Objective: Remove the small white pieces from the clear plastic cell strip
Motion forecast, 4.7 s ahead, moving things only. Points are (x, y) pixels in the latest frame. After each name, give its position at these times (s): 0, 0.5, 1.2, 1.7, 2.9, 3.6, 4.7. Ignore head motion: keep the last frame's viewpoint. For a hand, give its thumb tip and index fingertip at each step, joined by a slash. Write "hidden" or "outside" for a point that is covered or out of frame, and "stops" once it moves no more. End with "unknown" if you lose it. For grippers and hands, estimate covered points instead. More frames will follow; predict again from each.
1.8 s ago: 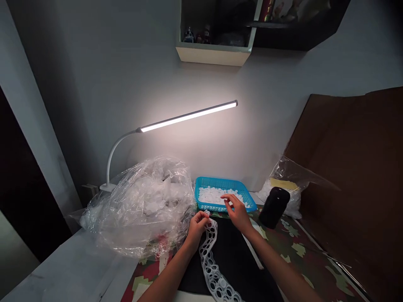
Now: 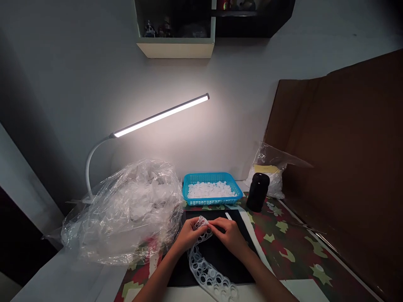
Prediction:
small white round piece: hidden hidden hidden hidden (225, 213) (217, 195) hidden
right hand: (212, 227)/(206, 224) (217, 222)/(216, 224) (218, 223)/(215, 222) (213, 231)/(209, 228) (227, 213)/(227, 217) (218, 195)/(221, 197) (212, 226)/(208, 226)

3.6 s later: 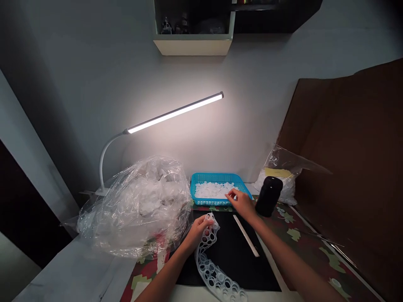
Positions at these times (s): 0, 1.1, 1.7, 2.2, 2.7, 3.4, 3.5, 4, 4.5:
left hand: (213, 222)/(211, 225) (217, 226)/(213, 224) (217, 230)/(215, 227) (216, 224)/(213, 224) (218, 227)/(216, 224) (218, 226)/(212, 226) (214, 226)/(210, 225) (214, 222)/(212, 224) (217, 223)/(214, 228)
right hand: (227, 196)/(230, 198) (222, 227)/(217, 227) (231, 217)/(230, 219) (231, 216)/(231, 217) (224, 225)/(222, 225) (221, 227)/(219, 228) (219, 228)/(217, 230) (227, 219)/(224, 221) (236, 210)/(236, 212)

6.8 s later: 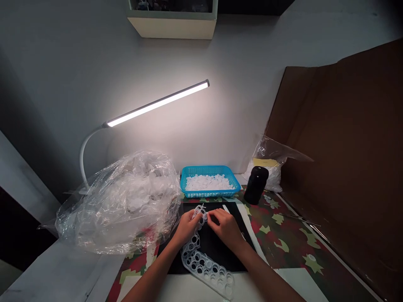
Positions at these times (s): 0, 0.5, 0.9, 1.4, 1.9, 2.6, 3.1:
perforated plastic cell strip: (197, 258) (197, 259) (197, 259) (198, 259) (195, 257) (198, 254) (284, 207)
left hand: (202, 213)/(199, 220) (205, 216)/(203, 220) (207, 220)/(204, 224) (205, 221)/(201, 224) (202, 212)/(203, 213) (188, 201)/(200, 201) (187, 199)/(201, 203)
right hand: (210, 217)/(210, 219) (209, 218)/(207, 217) (210, 220)/(207, 222) (213, 217)/(214, 219) (231, 186)/(231, 185) (197, 231)/(198, 226) (303, 189)/(302, 189)

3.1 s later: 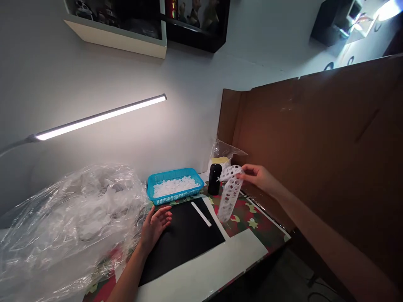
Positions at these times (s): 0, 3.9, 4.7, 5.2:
large clear plastic bag of strips: (74, 226) (74, 244) (50, 271) (50, 283)
right hand: (237, 176)/(238, 176) (88, 256)/(83, 244) (66, 270)/(71, 225) (100, 209)/(95, 202)

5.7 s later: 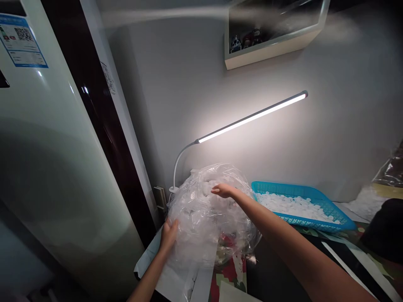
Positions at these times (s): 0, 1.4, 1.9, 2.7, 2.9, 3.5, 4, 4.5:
plastic cell strip filled with white pieces: hidden hidden (250, 174) (319, 214) (314, 244) (301, 260) (298, 262) (297, 262)
flat white stick: (345, 267) (345, 267) (345, 267) (345, 267) (345, 267) (345, 267) (345, 267) (335, 256)
left hand: (176, 220)/(176, 219) (214, 227)/(215, 218) (238, 198)/(233, 194) (278, 204)/(270, 191) (301, 207)/(289, 194) (298, 232)/(297, 230) (294, 234)/(291, 238) (299, 240)/(285, 223)
right hand: (212, 192)/(214, 189) (223, 171)/(220, 173) (259, 138)/(250, 141) outside outside (309, 234)/(302, 233) (325, 239)/(329, 239) (330, 236)/(324, 233)

